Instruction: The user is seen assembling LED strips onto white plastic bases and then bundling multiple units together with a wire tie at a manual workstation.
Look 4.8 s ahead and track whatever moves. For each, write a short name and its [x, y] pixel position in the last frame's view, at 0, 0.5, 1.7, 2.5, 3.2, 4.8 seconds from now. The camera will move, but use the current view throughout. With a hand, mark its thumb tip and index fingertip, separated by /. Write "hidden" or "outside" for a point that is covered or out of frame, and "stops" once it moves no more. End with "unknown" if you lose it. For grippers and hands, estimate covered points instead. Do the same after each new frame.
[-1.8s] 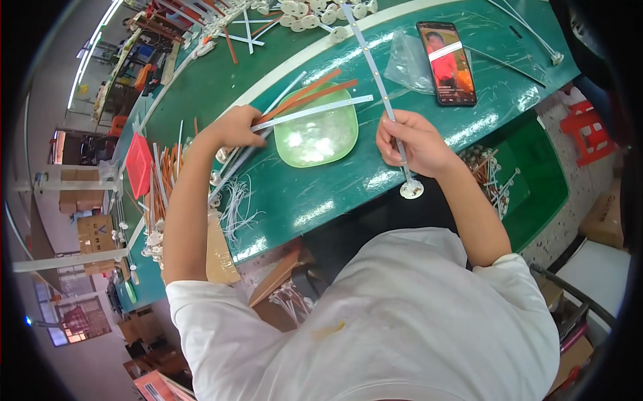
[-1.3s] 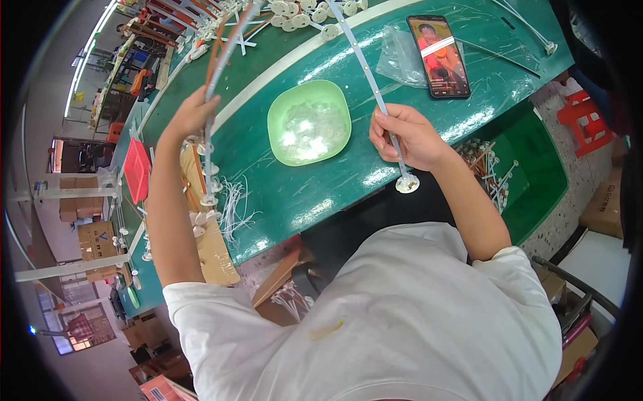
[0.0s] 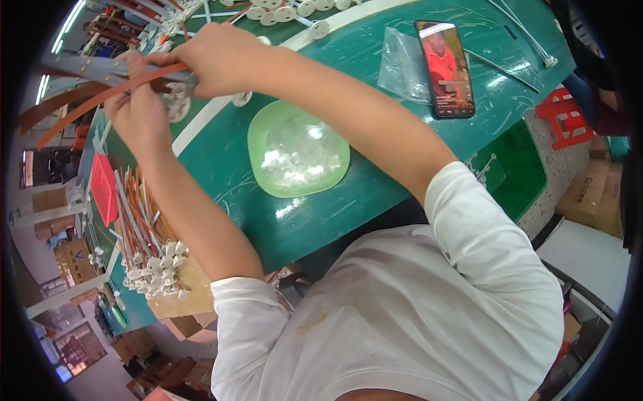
bundle of LED strips with white bases: [151, 77] [151, 90] [195, 76] [197, 68] [200, 77] [183, 90]
left hand: [134, 52]/[158, 53] [164, 69]/[168, 64] [179, 64]/[192, 67] [145, 226]/[135, 225] [143, 235]/[140, 243] [191, 102]/[182, 77]
right hand: [204, 91]/[190, 69] [223, 83]/[226, 62] [210, 101]/[191, 73] [174, 75]/[184, 76] [167, 84]/[179, 81] [135, 94]/[147, 77]

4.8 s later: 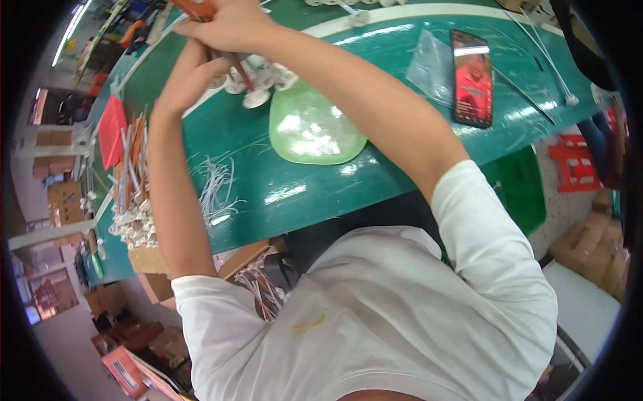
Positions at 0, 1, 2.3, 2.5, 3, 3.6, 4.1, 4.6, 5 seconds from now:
bundle of LED strips with white bases: [223, 40] [151, 57] [172, 177] [212, 212] [217, 246] [193, 304] [211, 276] [224, 270] [262, 255]
left hand: [227, 54]/[223, 29] [134, 16]/[135, 13] [148, 221]/[134, 185] [273, 247]/[254, 200] [265, 265]/[255, 236] [232, 298]/[237, 280] [218, 288]/[235, 271] [234, 286]/[244, 253] [268, 275]/[264, 212]

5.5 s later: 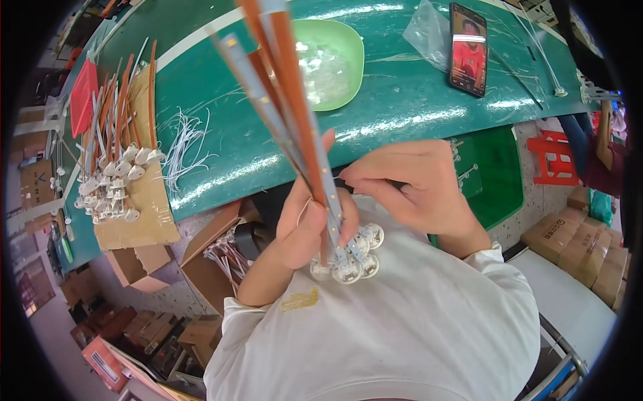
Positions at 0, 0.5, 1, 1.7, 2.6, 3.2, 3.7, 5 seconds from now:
bundle of LED strips with white bases: [309, 165] [338, 164] [328, 160] [310, 163] [323, 166] [336, 161] [319, 172] [307, 169]
white wire tie: [304, 208] hidden hidden [331, 179] [332, 197] [338, 183] [333, 186] [313, 191]
left hand: [309, 198]/[342, 141] [365, 210]/[352, 165] [348, 195]/[340, 157] [310, 174]/[338, 174] [313, 174]/[344, 185] [326, 169]/[354, 179] [318, 185]/[332, 177] [304, 186]/[324, 184]
right hand: [365, 178]/[356, 172] [371, 215]/[351, 194] [365, 215]/[344, 193] [350, 187]/[338, 170] [345, 180]/[353, 176] [373, 186]/[369, 174] [341, 189]/[343, 191] [320, 199]/[329, 196]

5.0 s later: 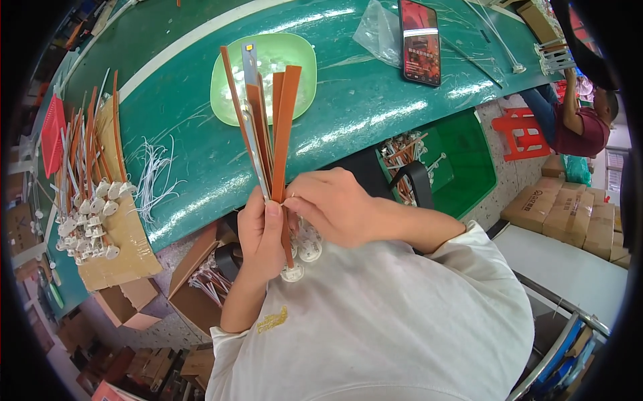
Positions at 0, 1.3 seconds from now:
bundle of LED strips with white bases: [274, 182] [254, 202]
white wire tie: [282, 204] [273, 219]
left hand: [273, 199]/[293, 195] [252, 219]/[272, 200]

